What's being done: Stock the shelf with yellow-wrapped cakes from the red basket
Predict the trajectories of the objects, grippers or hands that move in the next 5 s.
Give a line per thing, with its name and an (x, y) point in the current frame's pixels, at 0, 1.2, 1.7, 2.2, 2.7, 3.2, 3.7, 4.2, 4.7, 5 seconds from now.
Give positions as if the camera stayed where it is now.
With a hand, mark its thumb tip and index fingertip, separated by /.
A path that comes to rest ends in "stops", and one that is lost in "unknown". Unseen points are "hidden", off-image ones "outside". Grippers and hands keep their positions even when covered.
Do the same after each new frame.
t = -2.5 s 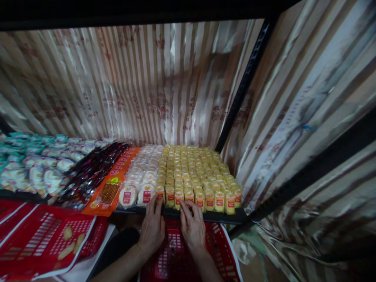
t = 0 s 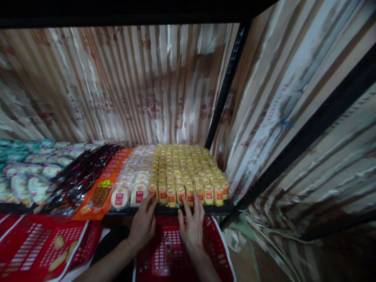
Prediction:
left hand: (150, 215)/(160, 199) (172, 224)/(184, 209) (183, 225)/(194, 209) (185, 224)/(194, 207) (191, 224)/(200, 209) (194, 226)/(202, 209) (185, 229)/(198, 213) (195, 218)/(203, 205) stops
right hand: (182, 210)/(182, 197) (190, 215)/(187, 199) (200, 209)/(199, 197) (201, 209)/(198, 196) (205, 209)/(208, 195) (205, 209)/(207, 194) (203, 207)/(216, 196) (204, 204)/(214, 193) (209, 203)/(214, 193) (213, 201)/(217, 193)

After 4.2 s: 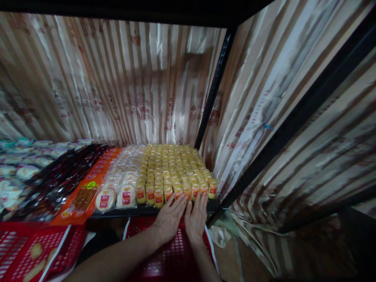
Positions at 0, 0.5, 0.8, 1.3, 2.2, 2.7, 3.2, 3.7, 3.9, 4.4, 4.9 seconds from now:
left hand: (181, 217)/(190, 203) (182, 218)/(191, 203) (182, 219)/(191, 205) (193, 224)/(199, 210) (189, 220)/(195, 209) stops
right hand: (190, 203)/(200, 192) (196, 201)/(200, 192) (199, 199)/(203, 192) (205, 198)/(214, 190) (204, 195)/(211, 186) (203, 194)/(211, 186) (205, 195)/(212, 187) (205, 197)/(211, 188) (202, 201)/(204, 192) (202, 204)/(201, 194) (206, 201)/(212, 191)

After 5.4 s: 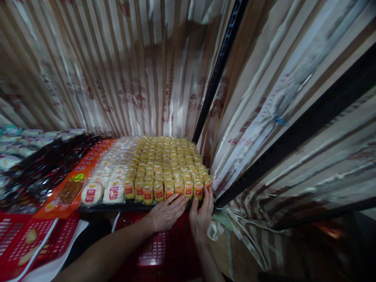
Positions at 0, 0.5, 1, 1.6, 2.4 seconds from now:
left hand: (179, 217)/(187, 206) (160, 223)/(172, 207) (141, 221)/(152, 202) (125, 217)/(134, 197) (122, 208)/(129, 188)
right hand: (197, 198)/(205, 187) (183, 202)/(180, 191) (170, 203)/(169, 190) (159, 209)/(155, 198) (138, 212)/(132, 198)

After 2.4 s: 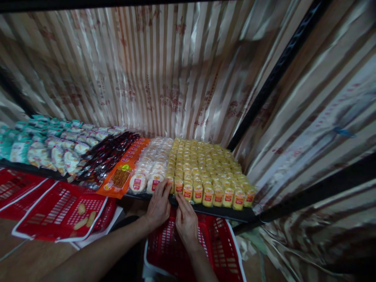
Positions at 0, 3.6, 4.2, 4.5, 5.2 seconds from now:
left hand: (165, 202)/(173, 185) (147, 248)/(153, 247) (180, 227)/(193, 224) (183, 215)/(197, 211) (195, 216)/(211, 205)
right hand: (181, 208)/(175, 195) (200, 215)/(205, 200) (214, 220)/(212, 201) (209, 215)/(206, 196) (217, 215)/(213, 201)

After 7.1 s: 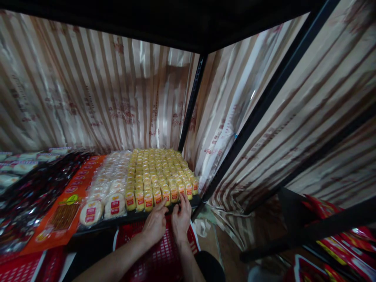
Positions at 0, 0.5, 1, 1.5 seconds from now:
right hand: (178, 206)/(179, 194) (179, 205)/(179, 192) (186, 202)/(188, 191) (186, 202)/(187, 191)

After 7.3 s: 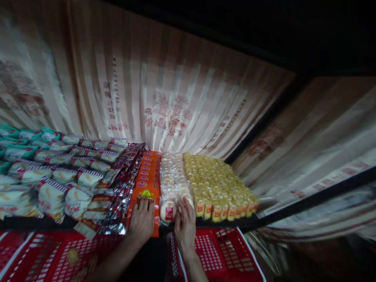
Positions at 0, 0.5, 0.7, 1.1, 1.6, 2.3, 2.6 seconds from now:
left hand: (151, 212)/(153, 201) (151, 211)/(152, 203) (150, 212)/(152, 202) (150, 213)/(153, 202) (152, 213)/(155, 203) (166, 212)/(171, 205) (167, 212)/(171, 205)
right hand: (180, 213)/(177, 202) (184, 224)/(181, 209) (186, 229)/(181, 213) (189, 232)/(182, 214) (188, 231)/(183, 215) (188, 229)/(181, 211) (188, 226)/(182, 210)

